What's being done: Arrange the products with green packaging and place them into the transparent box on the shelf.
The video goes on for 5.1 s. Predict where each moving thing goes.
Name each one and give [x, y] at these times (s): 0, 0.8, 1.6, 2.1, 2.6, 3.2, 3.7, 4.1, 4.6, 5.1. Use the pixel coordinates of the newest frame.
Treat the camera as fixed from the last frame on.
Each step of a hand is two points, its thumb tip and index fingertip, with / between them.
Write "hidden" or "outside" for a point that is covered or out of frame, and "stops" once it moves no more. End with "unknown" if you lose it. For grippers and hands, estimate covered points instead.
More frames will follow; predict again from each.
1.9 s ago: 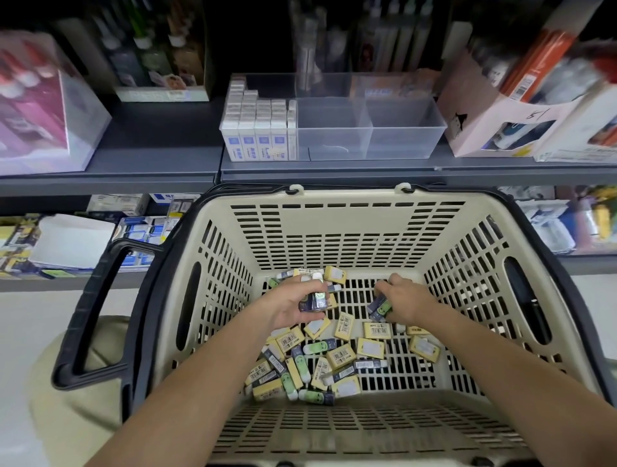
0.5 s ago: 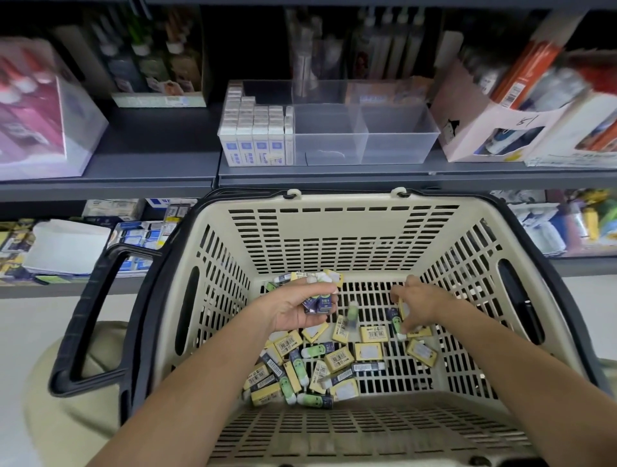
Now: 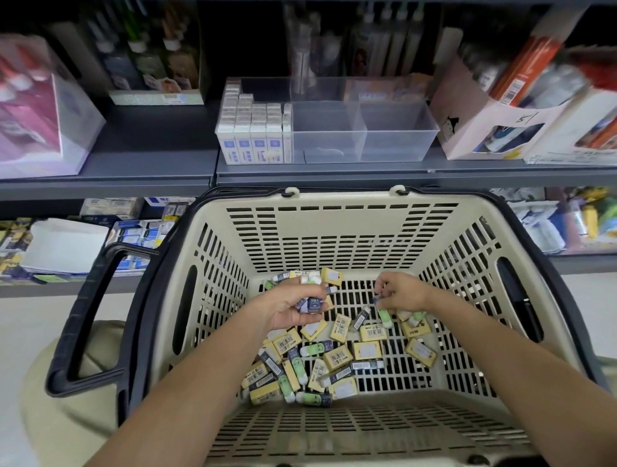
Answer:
bunch of green and navy erasers: [309, 303] [311, 306] [267, 169] [253, 151] [252, 148] [259, 153] [255, 147] stops
green and navy eraser: hidden [341, 283] [328, 184] [305, 130] [300, 144] [296, 140] stops
green and navy eraser: hidden hidden hidden hidden hidden [280, 162] [303, 119] [298, 130] hidden hidden
left hand: [330, 297]/[327, 289] [336, 294]/[331, 291] [289, 162]/[278, 151] [272, 153]/[261, 141] [269, 150]/[258, 142] [286, 151]/[279, 145] [274, 151]/[266, 140] [268, 144]/[259, 137] [275, 148]/[269, 138] [274, 143]/[266, 132]
right hand: [377, 305]/[376, 296] [329, 298]/[326, 285] [331, 196]/[327, 192] [303, 118]/[303, 118] [305, 119]/[298, 126] [282, 161]/[279, 146] [308, 109]/[305, 103] [302, 113]/[296, 113] [294, 110]/[291, 103] [301, 115]/[294, 112]

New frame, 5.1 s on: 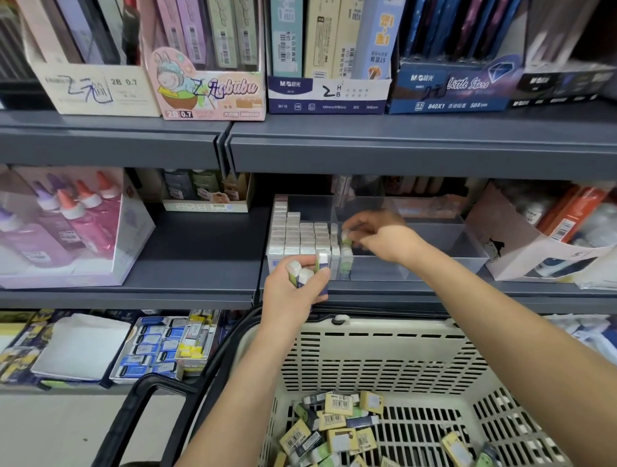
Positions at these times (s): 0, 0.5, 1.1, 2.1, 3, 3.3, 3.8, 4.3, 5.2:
green and navy eraser: hidden hidden hidden [326, 275] [344, 231] [344, 233] [344, 233] [344, 233] hidden
green and navy eraser: hidden hidden hidden [304, 268] [301, 259] [311, 263] [349, 271] [358, 261] [354, 260]
left hand: [327, 269]/[320, 260] [324, 272]/[323, 264] [330, 267]/[317, 272] [318, 266]/[325, 260] [308, 259]/[310, 247] [316, 264]/[314, 254] [335, 276]/[335, 263] [320, 269]/[321, 261] [334, 396]/[332, 388]
right hand: [348, 235]/[340, 231] [354, 237]/[334, 233] [377, 210]/[372, 209] [330, 255]/[319, 255] [350, 226]/[345, 225] [354, 225]/[348, 224] [357, 259]/[354, 255] [362, 247]/[362, 250] [381, 457]/[367, 414]

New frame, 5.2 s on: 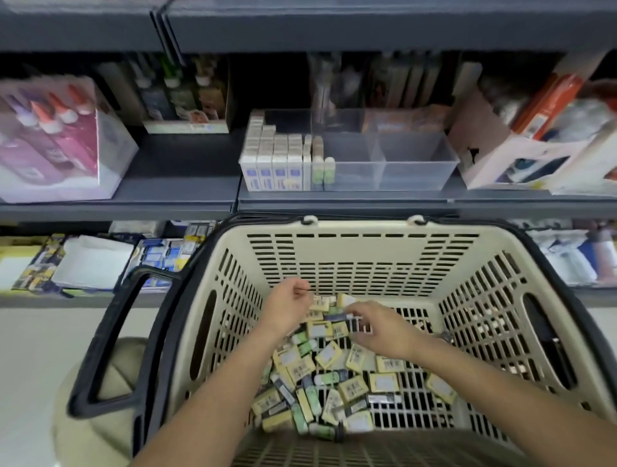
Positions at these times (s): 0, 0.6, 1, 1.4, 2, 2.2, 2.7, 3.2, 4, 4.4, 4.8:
bunch of green and navy erasers: hidden hidden [315, 343] [323, 335] [326, 341] [325, 333] [320, 332] [326, 330] [337, 297] [311, 318] [288, 319]
left hand: [309, 293]/[309, 288] [321, 356]/[307, 331] [321, 352]/[310, 344] [339, 349]/[319, 342] [337, 351]/[345, 330] [336, 335]/[340, 327] [336, 325]/[335, 320] [342, 323]/[344, 316] [334, 288]/[347, 309] [319, 300]/[321, 299] [300, 302]/[300, 299]
right hand: [348, 337]/[339, 308] [354, 334]/[352, 325] [371, 326]/[373, 325] [354, 337]/[356, 338] [351, 337]/[344, 323] [352, 326]/[344, 318] [347, 311]/[351, 302] [339, 315]/[336, 301] [342, 298]/[341, 295] [336, 312]/[330, 301] [335, 313]/[331, 295]

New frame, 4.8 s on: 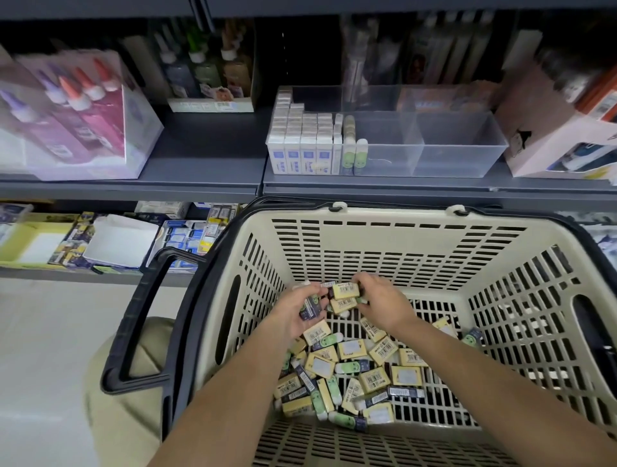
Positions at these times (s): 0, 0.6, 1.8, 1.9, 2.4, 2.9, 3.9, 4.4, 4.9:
bunch of green and navy erasers: [309, 306] [309, 303] [329, 308] [328, 305] [338, 310] [292, 288] [298, 305] [299, 314] [316, 304]
left hand: [322, 290]/[322, 286] [323, 284]/[325, 285] [348, 280]/[350, 289] [349, 282]/[347, 282] [359, 284]/[360, 294] [310, 278]/[298, 272] [318, 292]/[309, 292] [321, 300]/[308, 301] [334, 288]/[330, 289]
right hand: [358, 302]/[354, 283] [361, 307]/[357, 297] [365, 310]/[361, 283] [361, 306]/[359, 279] [354, 299]/[359, 297] [338, 305]/[331, 296] [320, 290]/[313, 290] [331, 293]/[333, 295] [331, 295]/[336, 297]

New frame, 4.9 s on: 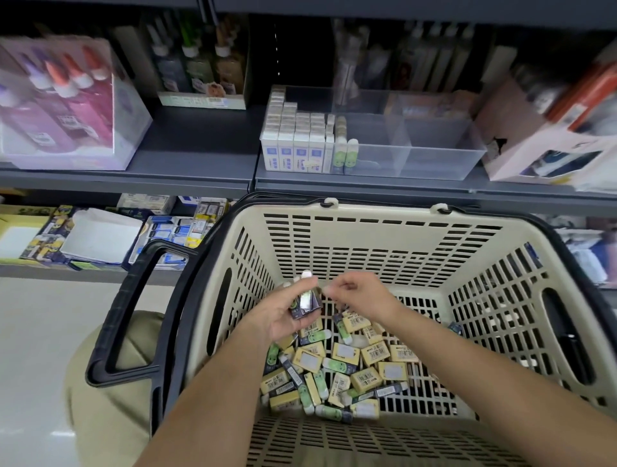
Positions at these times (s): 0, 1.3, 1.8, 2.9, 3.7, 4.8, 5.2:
bunch of green and navy erasers: [306, 299] [316, 242] [298, 153] [321, 156] stops
green and navy eraser: hidden [364, 262] [372, 113] hidden hidden hidden hidden
green and navy eraser: hidden hidden hidden [338, 150] [355, 133] hidden hidden
left hand: [324, 283]/[319, 285] [338, 234]/[327, 218] [326, 158]/[310, 137] [352, 165]/[340, 150] [337, 167]/[333, 143] [335, 169]/[333, 149] [336, 168]/[334, 148]
right hand: [321, 290]/[325, 292] [365, 256]/[362, 249] [373, 110]/[376, 104] [333, 150]/[329, 141] [352, 130]/[349, 127] [366, 112]/[365, 102] [355, 123]/[350, 120]

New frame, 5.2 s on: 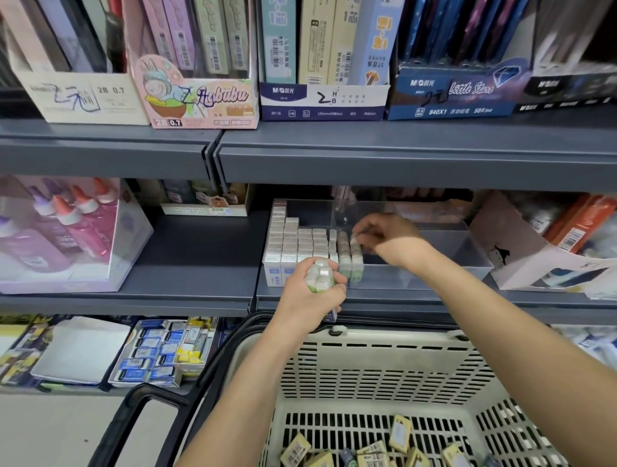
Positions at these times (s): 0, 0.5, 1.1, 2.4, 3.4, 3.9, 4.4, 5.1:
green and navy eraser: hidden hidden [371, 235] [355, 237] stops
green and navy eraser: hidden hidden hidden [331, 276] [376, 253] [369, 270] stops
left hand: [343, 291]/[339, 270] [345, 288]/[340, 268] [338, 288]/[342, 274] [350, 295]/[339, 278] [329, 277]/[330, 274] [332, 279]/[330, 274] [343, 284]/[341, 272] [342, 275]/[338, 273]
right hand: [357, 237]/[352, 236] [349, 246]/[334, 239] [382, 224]/[376, 218] [323, 293]/[336, 284] [377, 242]/[377, 239] [374, 250]/[364, 254] [371, 249]/[362, 245] [387, 232]/[389, 229]

